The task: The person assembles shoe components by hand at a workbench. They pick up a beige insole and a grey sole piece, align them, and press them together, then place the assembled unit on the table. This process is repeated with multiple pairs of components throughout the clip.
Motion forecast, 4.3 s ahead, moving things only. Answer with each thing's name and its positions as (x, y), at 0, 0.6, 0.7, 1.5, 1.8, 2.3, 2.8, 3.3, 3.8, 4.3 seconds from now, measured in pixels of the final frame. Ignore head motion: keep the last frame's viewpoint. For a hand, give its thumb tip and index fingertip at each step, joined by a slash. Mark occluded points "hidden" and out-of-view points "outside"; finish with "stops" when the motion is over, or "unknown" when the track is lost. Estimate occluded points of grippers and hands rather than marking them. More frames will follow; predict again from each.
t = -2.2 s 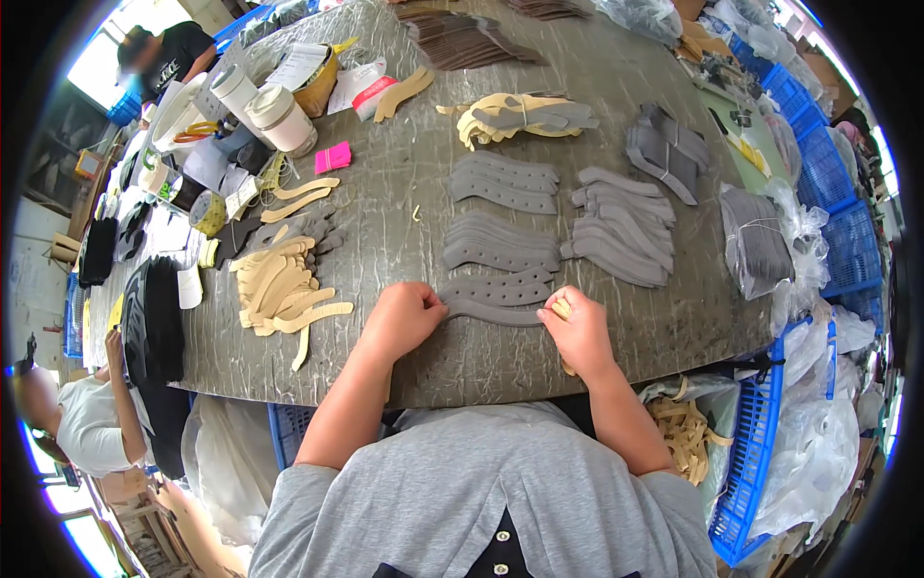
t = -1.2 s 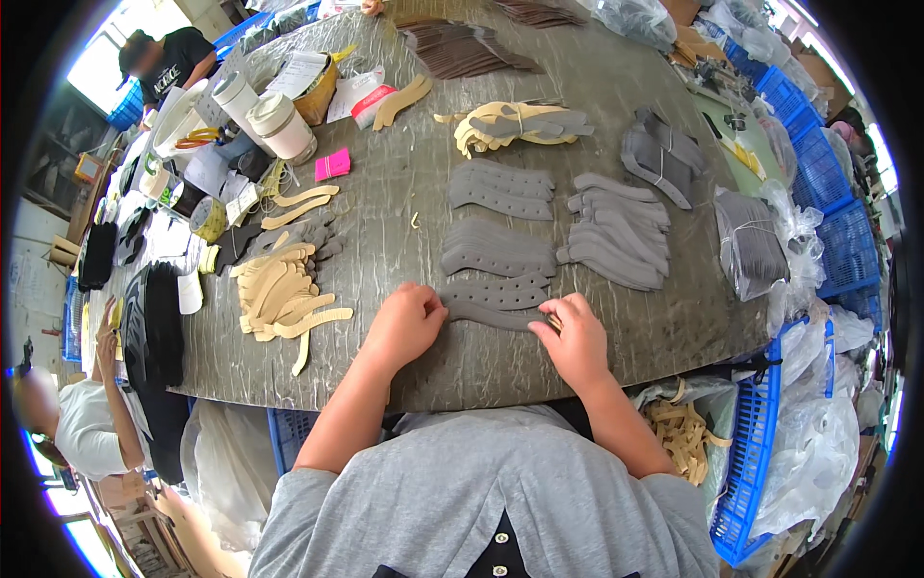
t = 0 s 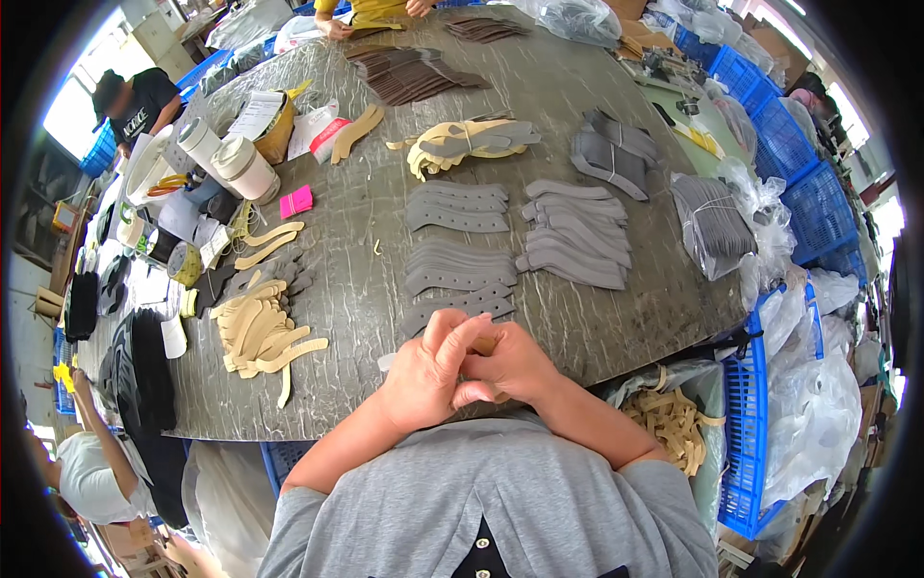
bunch of beige backing papers: (487, 348) (484, 353) (484, 353) (495, 351) (524, 331) (574, 297) (534, 298) (523, 300) (519, 302) hidden
stack of beige-backed grey strips: (390, 361) (378, 359) (378, 359) (362, 335) (363, 353) (363, 377) (364, 396) hidden hidden hidden
curved grey strip: hidden hidden hidden (477, 366) (500, 350) (480, 316) (463, 314) stops
perforated grey shoe piece: (476, 308) (476, 308) (476, 308) (476, 308) (476, 308) (476, 308) (476, 308) (476, 308) (476, 308) (450, 309)
left hand: (495, 398)/(482, 314) (497, 397)/(483, 309) (498, 399)/(485, 311) (463, 348)/(465, 335) (447, 350)/(444, 334) (420, 331)/(416, 324) (407, 319)/(404, 323) (411, 323)/(405, 324) (412, 323)/(404, 321) (412, 317)/(405, 315)
right hand: (456, 360)/(448, 359) (454, 365)/(453, 366) (455, 365)/(452, 367) (486, 331)/(463, 328) (520, 296)/(509, 301) (593, 265)/(585, 272) (512, 302)/(510, 296) (504, 300)/(512, 297) (503, 302)/(513, 299) (496, 310)/(506, 300)

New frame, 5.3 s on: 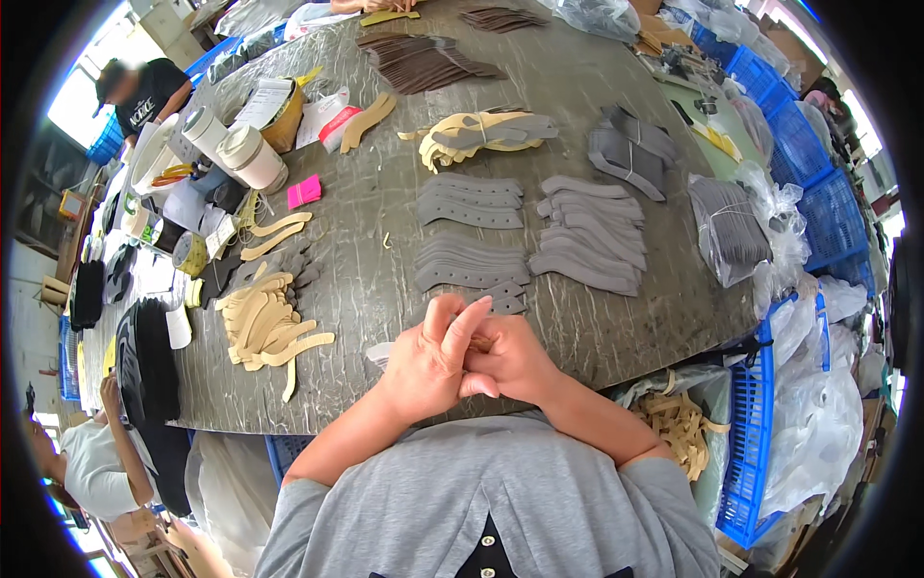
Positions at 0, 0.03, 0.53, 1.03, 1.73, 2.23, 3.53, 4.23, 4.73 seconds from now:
bunch of beige backing papers: hidden hidden hidden (506, 328) (545, 301) (531, 300) hidden (495, 358) (554, 296)
stack of beige-backed grey strips: (381, 353) (382, 353) (376, 343) (370, 333) (379, 393) (383, 394) (389, 350) hidden hidden
curved grey strip: hidden hidden (444, 378) (476, 320) (468, 311) (467, 313) hidden hidden hidden
curved grey strip: hidden hidden hidden hidden hidden hidden hidden (461, 330) (481, 308)
left hand: (500, 392)/(482, 295) (500, 394)/(482, 296) (456, 330)/(464, 307) (458, 334)/(458, 328) (416, 314)/(412, 317) (419, 316)/(412, 316) (513, 366)/(492, 285) (482, 351)/(478, 296) (450, 322)/(448, 313)
right hand: (454, 355)/(449, 351) (453, 355)/(449, 351) (478, 329)/(473, 331) (515, 300)/(506, 310) (519, 304)/(523, 299) (514, 302)/(521, 298) (491, 337)/(487, 327) (470, 342)/(461, 337) (586, 271)/(573, 267)

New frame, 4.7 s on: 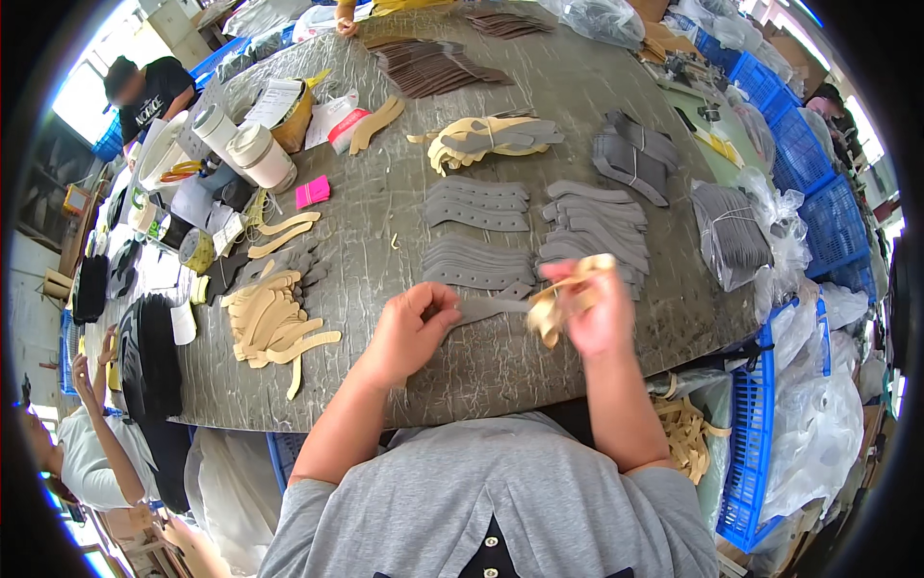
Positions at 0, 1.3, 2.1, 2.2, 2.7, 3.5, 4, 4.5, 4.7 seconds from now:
bunch of beige backing papers: (560, 298) (544, 329) (540, 328) (539, 337) hidden hidden (493, 351) (499, 355) (497, 348)
stack of beige-backed grey strips: hidden hidden hidden hidden (374, 325) (400, 360) (397, 363) (379, 339) (373, 332)
curved grey strip: (488, 308) (481, 339) (483, 340) hidden hidden hidden hidden hidden hidden
perforated grey shoe piece: (505, 295) (480, 335) (482, 336) (483, 356) (582, 269) (587, 280) stops
stack of perforated grey pieces: (478, 263) (478, 263) (478, 263) (478, 263) (489, 265) (469, 299) stops
left hand: (457, 321)/(455, 313) (432, 339)/(425, 337) (435, 336)/(428, 333) (440, 335)/(434, 331) (463, 287)/(474, 259) (511, 404)/(496, 302) (512, 405)/(497, 302) (460, 321)/(467, 297) (471, 345)/(480, 335)
right hand: (591, 273)/(579, 269) (528, 333)/(536, 326) (525, 336)/(536, 321) (522, 346)/(529, 327) (611, 286)/(612, 281) (463, 367)/(453, 359) (462, 370)/(453, 361) (499, 329)/(485, 329) (493, 336)/(474, 340)

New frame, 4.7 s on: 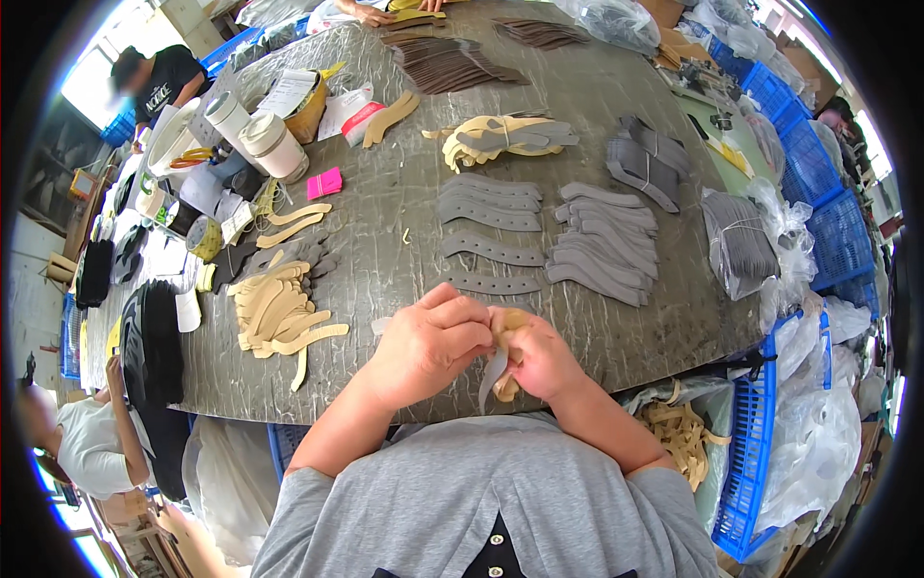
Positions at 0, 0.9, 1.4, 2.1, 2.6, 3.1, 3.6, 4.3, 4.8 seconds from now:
bunch of beige backing papers: (505, 347) (552, 321) (552, 323) (551, 325) (541, 321) (537, 319) (610, 324) (501, 348) (510, 360)
stack of beige-backed grey strips: (383, 327) (376, 403) (367, 399) (385, 405) (390, 409) (392, 411) (403, 399) (404, 362) (383, 330)
curved grey strip: (492, 371) (478, 331) (467, 343) (474, 333) (475, 333) (475, 331) hidden hidden hidden
perforated grey shoe piece: hidden (473, 325) (473, 325) (473, 325) (473, 325) (473, 328) (552, 279) (589, 282) (589, 282)
left hand: (480, 343)/(490, 333) (416, 329)/(412, 333) (405, 338)/(402, 341) (422, 340)/(418, 342) (424, 338)/(418, 342) (424, 333)/(416, 331) (426, 318)/(417, 304) (520, 393)/(505, 311) (487, 350)/(502, 328)
right hand: (501, 334)/(483, 338) (529, 323)/(535, 317) (526, 337)/(519, 326) (525, 327)/(530, 325) (523, 323)/(532, 320) (526, 322)/(540, 319) (594, 296)/(598, 296) (473, 362)/(469, 360) (511, 337)/(491, 321)

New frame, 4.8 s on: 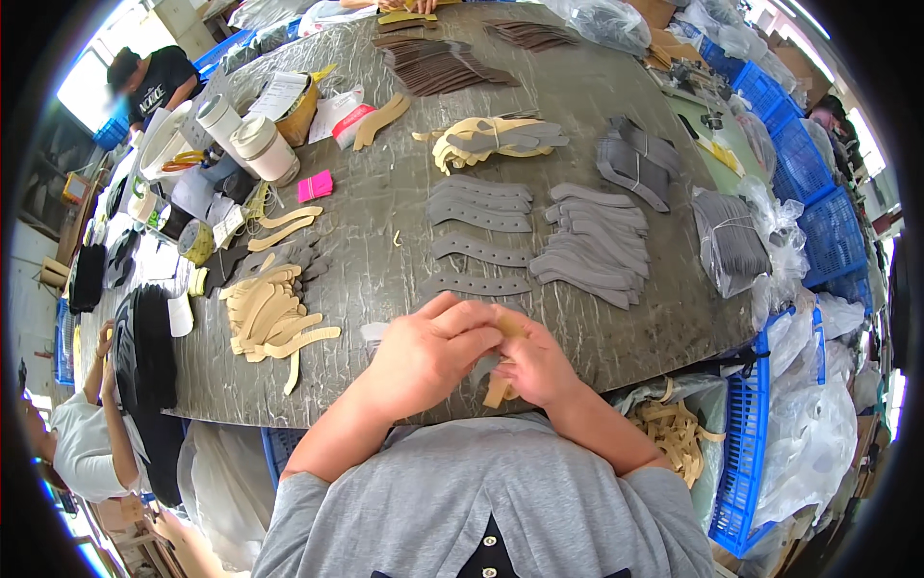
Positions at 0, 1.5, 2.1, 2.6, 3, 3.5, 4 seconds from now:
stack of beige-backed grey strips: (375, 332) hidden hidden hidden hidden (380, 360) hidden
curved grey strip: (484, 367) (468, 328) (467, 330) (469, 328) hidden hidden hidden
perforated grey shoe piece: (471, 322) (471, 322) (471, 322) (469, 324) (570, 273) (569, 276) (580, 279)
perforated grey shoe piece: hidden hidden hidden hidden (492, 324) (492, 324) (508, 340)
left hand: (479, 351)/(494, 329) (417, 327)/(412, 327) (419, 327)/(413, 325) (434, 332)/(433, 325) (470, 336)/(454, 292) (477, 333)/(469, 311) (487, 314)/(477, 301)
right hand: (503, 338)/(483, 323) (514, 326)/(517, 321) (514, 326)/(522, 319) (504, 332)/(505, 320) (555, 300)/(557, 289) (565, 294)/(575, 276) (504, 329)/(501, 313)

